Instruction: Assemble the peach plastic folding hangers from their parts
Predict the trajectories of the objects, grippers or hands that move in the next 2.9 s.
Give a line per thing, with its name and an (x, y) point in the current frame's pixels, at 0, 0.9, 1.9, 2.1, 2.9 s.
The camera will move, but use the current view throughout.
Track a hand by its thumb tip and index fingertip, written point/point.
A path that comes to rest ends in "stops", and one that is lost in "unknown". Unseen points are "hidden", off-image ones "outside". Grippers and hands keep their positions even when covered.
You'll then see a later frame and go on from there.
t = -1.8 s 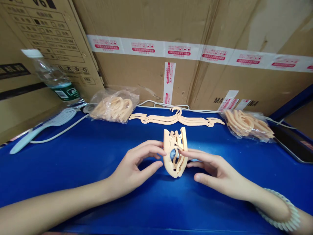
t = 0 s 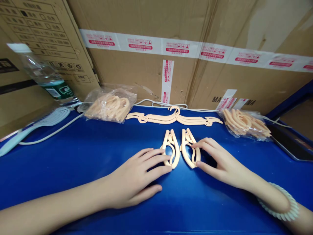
folded peach plastic hanger: (190, 149) (184, 149) stops
left hand: (159, 186)/(174, 169) (159, 184)/(171, 166) (158, 186)/(173, 166) (157, 186)/(172, 166) (152, 153)/(157, 151)
right hand: (197, 162)/(190, 147) (197, 177)/(184, 163) (193, 173)/(179, 160) (194, 173)/(179, 162) (204, 144)/(197, 138)

